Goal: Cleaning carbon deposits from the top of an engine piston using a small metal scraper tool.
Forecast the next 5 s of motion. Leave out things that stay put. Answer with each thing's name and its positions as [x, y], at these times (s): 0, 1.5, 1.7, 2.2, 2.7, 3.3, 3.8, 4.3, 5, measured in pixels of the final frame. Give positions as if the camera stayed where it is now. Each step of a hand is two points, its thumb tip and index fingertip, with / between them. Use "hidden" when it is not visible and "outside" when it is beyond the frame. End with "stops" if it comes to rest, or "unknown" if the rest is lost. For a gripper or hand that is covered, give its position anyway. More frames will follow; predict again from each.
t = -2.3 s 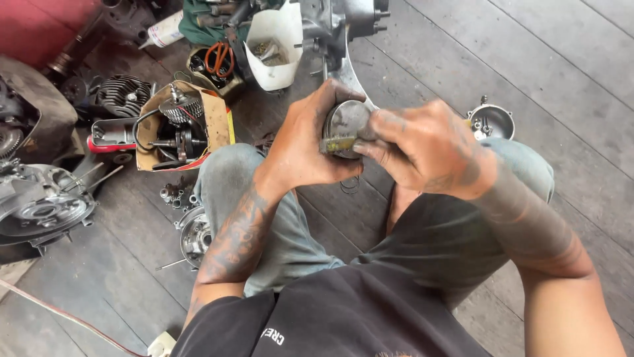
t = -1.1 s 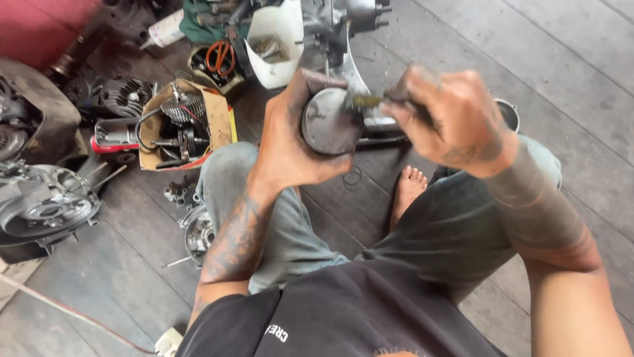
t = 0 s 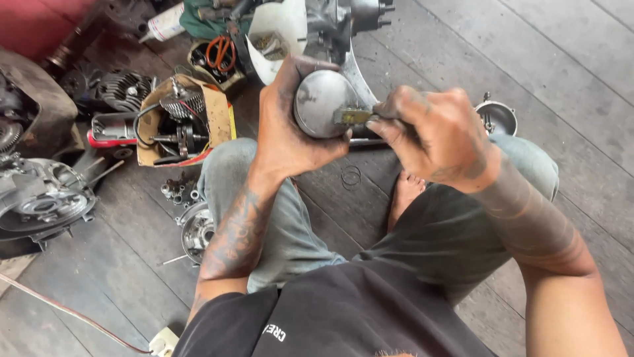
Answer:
round metal engine piston: [325, 104] [335, 101] [347, 104] [322, 115] [320, 104] [334, 130] [340, 112] [348, 109] [356, 117]
small yellow-handled wire brush: [374, 118] [469, 38] [423, 45] [423, 95] [432, 116] [410, 58] [405, 87] [415, 65] [393, 93]
left hand: [346, 127]/[333, 68] [356, 125]/[342, 72] [361, 132]/[354, 80] [336, 144]/[333, 89] [342, 141]/[325, 77] [357, 171]/[336, 83] [364, 151]/[344, 75] [371, 144]/[360, 91] [375, 158]/[366, 95]
right hand: [375, 108]/[395, 113] [432, 23]/[435, 31] [402, 51]/[406, 41] [413, 104]/[422, 97] [435, 112]/[420, 104] [412, 61]/[402, 39] [406, 79]/[412, 76] [413, 37]/[436, 62] [399, 74]/[413, 81]

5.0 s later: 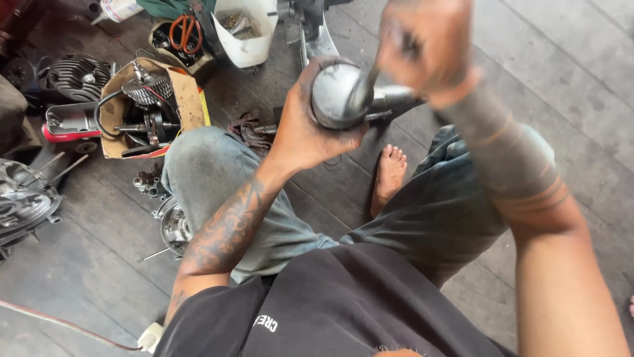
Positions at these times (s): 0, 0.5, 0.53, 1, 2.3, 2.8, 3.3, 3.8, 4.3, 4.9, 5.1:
round metal engine piston: [340, 95] [340, 99] [340, 98] [343, 104] [341, 110] [327, 98] [335, 101] [319, 87] [326, 80] [325, 77] [316, 76]
small yellow-handled wire brush: [376, 67] [386, 71] [391, 62] [397, 68] [367, 123] [369, 120] [367, 82] [364, 36] [360, 48] [382, 46] [424, 29]
left hand: [361, 138]/[349, 70] [360, 141]/[351, 72] [361, 138]/[351, 72] [363, 142]/[357, 79] [361, 149]/[359, 80] [351, 129]/[344, 68] [355, 141]/[347, 70] [339, 123]/[324, 55] [348, 112]/[328, 44] [355, 109]/[323, 48] [345, 112]/[318, 59]
right hand: [382, 46]/[397, 54] [391, 53]/[401, 61] [396, 39]/[407, 54] [404, 58]/[409, 59] [382, 74]/[394, 64] [381, 74]/[396, 69] unknown

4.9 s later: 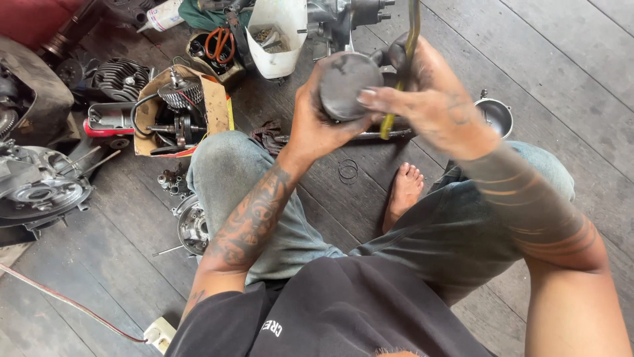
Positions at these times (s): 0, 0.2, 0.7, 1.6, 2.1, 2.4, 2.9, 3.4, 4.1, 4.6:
round metal engine piston: [350, 86] [341, 85] [354, 98] [369, 120] [364, 133] [364, 128] [376, 139] [379, 143] [383, 135] [367, 129]
small yellow-handled wire brush: [407, 60] [450, 46] [410, 78] [407, 93] [398, 139] [385, 149] [397, 114] [397, 98] [390, 98] [393, 120]
left hand: [376, 119]/[349, 59] [365, 121]/[344, 69] [368, 140]/[364, 78] [370, 166]/[381, 113] [367, 170]/[381, 112] [366, 174]/[382, 117] [369, 184]/[388, 126] [375, 184]/[392, 132] [376, 179]/[391, 130] [370, 167]/[383, 111]
right hand: [375, 94]/[382, 58] [428, 73]/[412, 18] [423, 69]/[436, 73] [412, 65]/[427, 73] [418, 83]/[430, 77] [396, 93]/[407, 89] [402, 84]/[408, 82] [401, 94]/[408, 82] [396, 79]/[412, 79] [409, 69]/[426, 61]

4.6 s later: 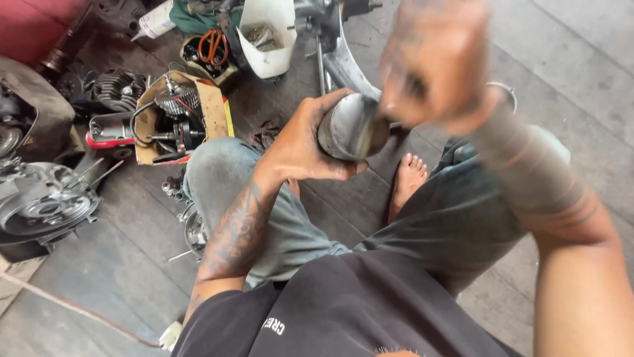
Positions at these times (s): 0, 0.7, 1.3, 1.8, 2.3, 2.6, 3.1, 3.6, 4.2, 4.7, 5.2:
round metal engine piston: [353, 127] [346, 118] [346, 111] [342, 109] [342, 103] [343, 91] [342, 94] [341, 103] [344, 97] [340, 93] [328, 87]
small yellow-handled wire brush: [377, 116] [368, 134] [389, 93] [378, 113] [364, 120] [381, 72] [382, 72] [366, 108] [370, 101] [372, 102] [433, 15]
left hand: [359, 165]/[368, 108] [349, 166]/[363, 104] [352, 161]/[359, 98] [349, 154]/[354, 94] [358, 141]/[355, 85] [358, 138]/[355, 83] [359, 137]/[351, 80] [358, 140]/[355, 84] [360, 143]/[357, 92] [352, 132]/[350, 81] [348, 126]/[331, 65]
right hand: [389, 63]/[406, 54] [387, 78]/[403, 72] [392, 78]/[406, 68] [394, 52]/[412, 61] [379, 67]/[393, 65] [385, 54]/[406, 59] [388, 35]/[404, 51] [379, 47]/[405, 59] [373, 60]/[396, 71] [385, 50]/[406, 59] outside/[433, 11]

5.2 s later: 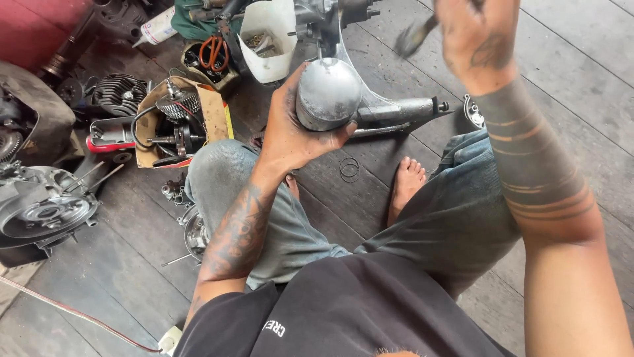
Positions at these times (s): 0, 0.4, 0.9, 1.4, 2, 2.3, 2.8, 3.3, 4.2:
round metal engine piston: [328, 93] [333, 97] [326, 95] [322, 79] [317, 79] [314, 78] [322, 81] [325, 84] [328, 88]
small yellow-handled wire brush: [431, 24] [375, 104] [370, 96] [379, 68] [443, 45] [424, 19] [400, 62] stops
left hand: [348, 132]/[331, 72] [352, 134]/[336, 78] [350, 118]/[321, 71] [348, 104]/[310, 60] [346, 98]/[307, 56] [344, 96]/[297, 54] [343, 112]/[305, 54] [340, 116]/[312, 56] [345, 124]/[321, 65]
right hand: outside/[431, 20] [390, 45]/[415, 71] [387, 43]/[421, 71] [393, 27]/[417, 57] [450, 10]/[443, 29] outside/[425, 0] [375, 92]/[414, 62] [367, 90]/[420, 62] [367, 99]/[415, 75]

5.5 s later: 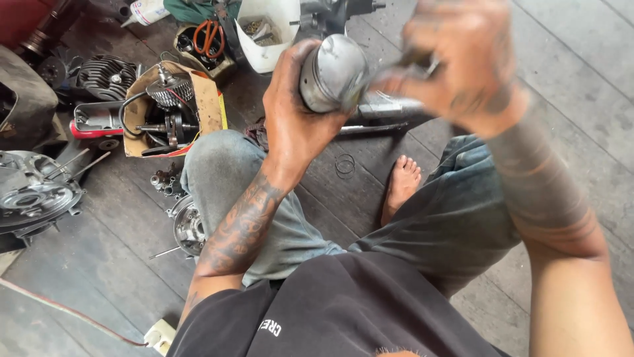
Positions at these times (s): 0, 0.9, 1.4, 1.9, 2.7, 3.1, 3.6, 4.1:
round metal engine piston: [333, 73] [331, 75] [329, 72] [326, 75] [329, 74] [327, 72] [325, 71] [319, 71]
small yellow-handled wire brush: [396, 67] [393, 80] [402, 59] [440, 13] [391, 78] [394, 70] [379, 89] [390, 70]
left hand: [358, 100]/[320, 46] [353, 104]/[319, 48] [349, 106]/[319, 49] [353, 98]/[316, 45] [351, 107]/[316, 45] [350, 101]/[313, 45] [365, 100]/[312, 45] [341, 101]/[303, 44]
right hand: [355, 102]/[409, 76] [358, 105]/[412, 78] [371, 83]/[426, 65] [416, 31]/[470, 30] [354, 109]/[415, 81] [357, 86]/[425, 69] [346, 107]/[414, 92] [354, 85]/[418, 79]

